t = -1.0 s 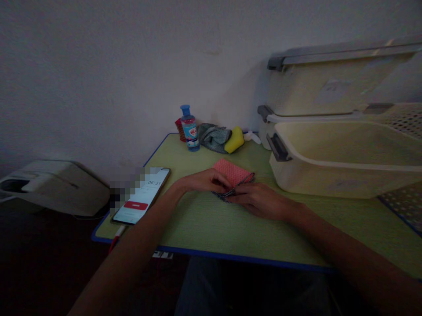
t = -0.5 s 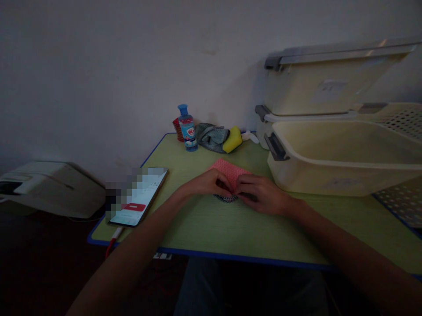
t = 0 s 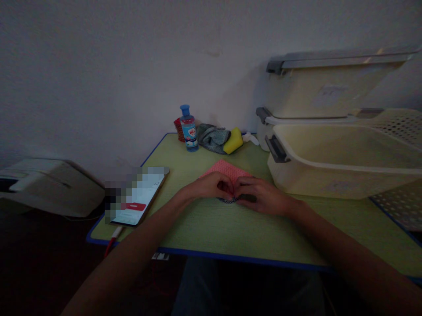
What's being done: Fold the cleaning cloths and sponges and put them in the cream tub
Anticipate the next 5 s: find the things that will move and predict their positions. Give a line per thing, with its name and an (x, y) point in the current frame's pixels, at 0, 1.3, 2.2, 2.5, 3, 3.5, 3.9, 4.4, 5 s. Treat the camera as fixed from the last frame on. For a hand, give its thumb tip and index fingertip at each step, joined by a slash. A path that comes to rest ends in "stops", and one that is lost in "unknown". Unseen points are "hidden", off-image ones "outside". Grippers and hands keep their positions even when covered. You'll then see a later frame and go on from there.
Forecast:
pink cleaning cloth: (228, 177) (233, 182) (230, 182) (233, 182) (232, 188) stops
left hand: (233, 200)/(232, 195) (228, 174)/(234, 172) (238, 188)/(232, 168) (240, 188)/(232, 166) (239, 205)/(240, 173) (218, 183)/(213, 162) (217, 194)/(219, 161) (220, 185)/(225, 150) (218, 182)/(219, 179)
right hand: (238, 200)/(234, 202) (232, 202)/(230, 204) (241, 183)/(240, 186) (244, 182)/(245, 182) (245, 192)/(249, 198) (245, 187)/(245, 186) (243, 186)/(241, 159) (243, 189)/(244, 154) (247, 185)/(248, 182)

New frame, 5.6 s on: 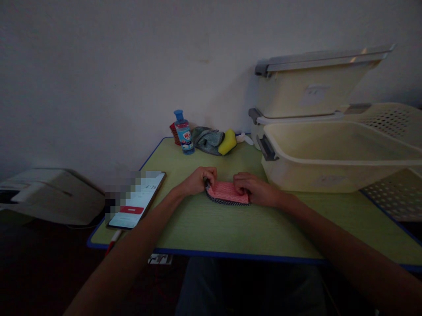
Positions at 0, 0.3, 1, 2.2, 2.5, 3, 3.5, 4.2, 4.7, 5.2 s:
pink cleaning cloth: (228, 192) (229, 193) (229, 193) (227, 194) (227, 194) (229, 194) (229, 184) (226, 173) (228, 184) (229, 192)
left hand: (207, 187)/(212, 191) (204, 188)/(215, 195) (207, 201)/(214, 198) (220, 203)/(212, 192) (220, 204)/(212, 192) (217, 206)/(215, 190) (216, 189)/(215, 178) (210, 180)/(212, 167) (207, 199)/(214, 185) (224, 170)/(220, 166)
right hand: (245, 193)/(245, 195) (239, 196)/(247, 197) (240, 193)/(245, 199) (233, 205)/(244, 201) (237, 203)/(246, 199) (238, 205)/(240, 191) (239, 195)/(242, 187) (238, 178)/(238, 172) (238, 177)/(240, 173) (241, 181)/(243, 175)

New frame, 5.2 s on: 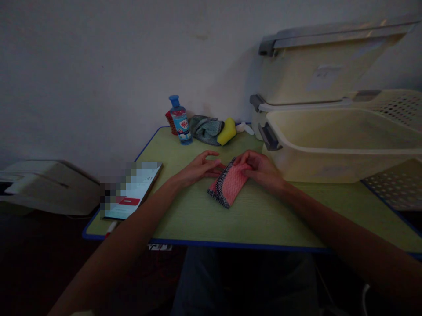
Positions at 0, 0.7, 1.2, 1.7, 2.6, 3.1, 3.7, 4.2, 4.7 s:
pink cleaning cloth: (229, 183) (230, 171) (231, 176) (232, 174) (225, 181) (228, 185) (230, 184) stops
left hand: (223, 161)/(219, 156) (227, 168)/(222, 159) (228, 168)/(230, 162) (226, 172)/(227, 162) (220, 171)/(222, 169) (222, 173)/(225, 166) (221, 175)/(222, 175) (218, 168)/(222, 168) (234, 191)/(233, 171)
right hand: (241, 172)/(244, 165) (240, 160)/(244, 145) (237, 162)/(236, 154) (238, 158)/(238, 159) (231, 171)/(233, 169) (229, 174)/(236, 170) (232, 176)/(234, 174) (237, 172)/(232, 175) (233, 187)/(228, 171)

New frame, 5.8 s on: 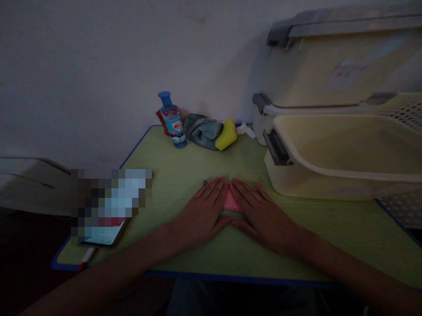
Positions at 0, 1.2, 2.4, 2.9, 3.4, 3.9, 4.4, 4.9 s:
pink cleaning cloth: (230, 197) (222, 200) outside (404, 108) (340, 149) (306, 171) (313, 174) (314, 175)
left hand: (233, 218)/(228, 186) (213, 193)/(210, 185) outside/(336, 103) (358, 129)/(334, 119) (332, 184)/(337, 178) (324, 181)/(326, 183) (314, 182)/(319, 187) (313, 181)/(319, 188)
right hand: (229, 220)/(226, 189) (235, 197)/(233, 193) outside (418, 112)/(384, 118) unknown

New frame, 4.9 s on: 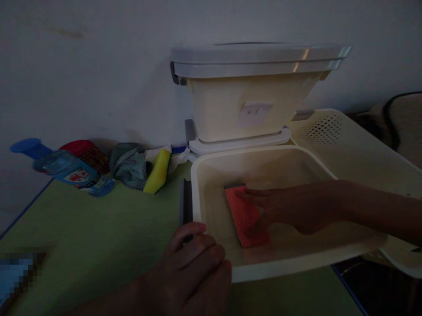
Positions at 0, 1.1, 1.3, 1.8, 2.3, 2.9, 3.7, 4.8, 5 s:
pink cleaning cloth: (245, 216) (234, 217) (234, 217) (233, 217) (233, 217) (228, 205) stops
yellow and green sponge: (158, 171) (158, 171) (158, 171) (158, 171) (158, 171) (158, 171) (158, 171) (103, 179) (46, 178)
grey-green cloth: (129, 166) (129, 166) (129, 166) (129, 166) (129, 166) (129, 166) (129, 166) (91, 171) (103, 190)
left hand: (221, 263)/(227, 272) (221, 259)/(227, 273) (223, 262)/(226, 274) (223, 262)/(226, 273) (221, 263)/(227, 269) (212, 297)/(228, 281) (148, 192)/(125, 169) (130, 177)/(133, 171) (87, 171)/(113, 165)
right hand: (297, 209)/(251, 233) (276, 215)/(238, 226) (275, 211)/(244, 226) (272, 220)/(243, 234) (264, 221)/(246, 233) (258, 209)/(219, 209) (154, 278)/(136, 280) (153, 229)/(145, 233) (152, 229)/(145, 233)

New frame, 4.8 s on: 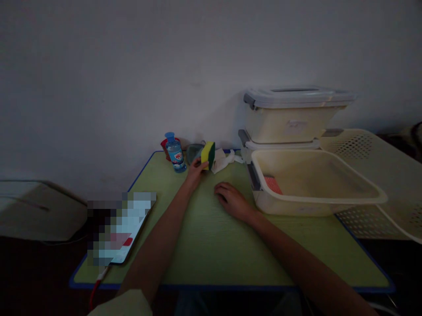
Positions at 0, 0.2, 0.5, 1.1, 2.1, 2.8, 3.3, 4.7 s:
yellow and green sponge: (208, 155) (195, 149) (197, 149) (206, 151) (205, 154) stops
grey-green cloth: (194, 153) (202, 163) (206, 162) (215, 162) stops
blue bottle: (175, 154) (175, 154) (175, 154) (175, 154) (175, 151) (194, 153) stops
left hand: (209, 160)/(206, 159) (191, 153)/(197, 153) (182, 152)/(196, 150) (195, 158)/(193, 161) (187, 159)/(174, 151) (199, 158)/(198, 159) (201, 161)/(197, 157) (180, 147)/(178, 141)

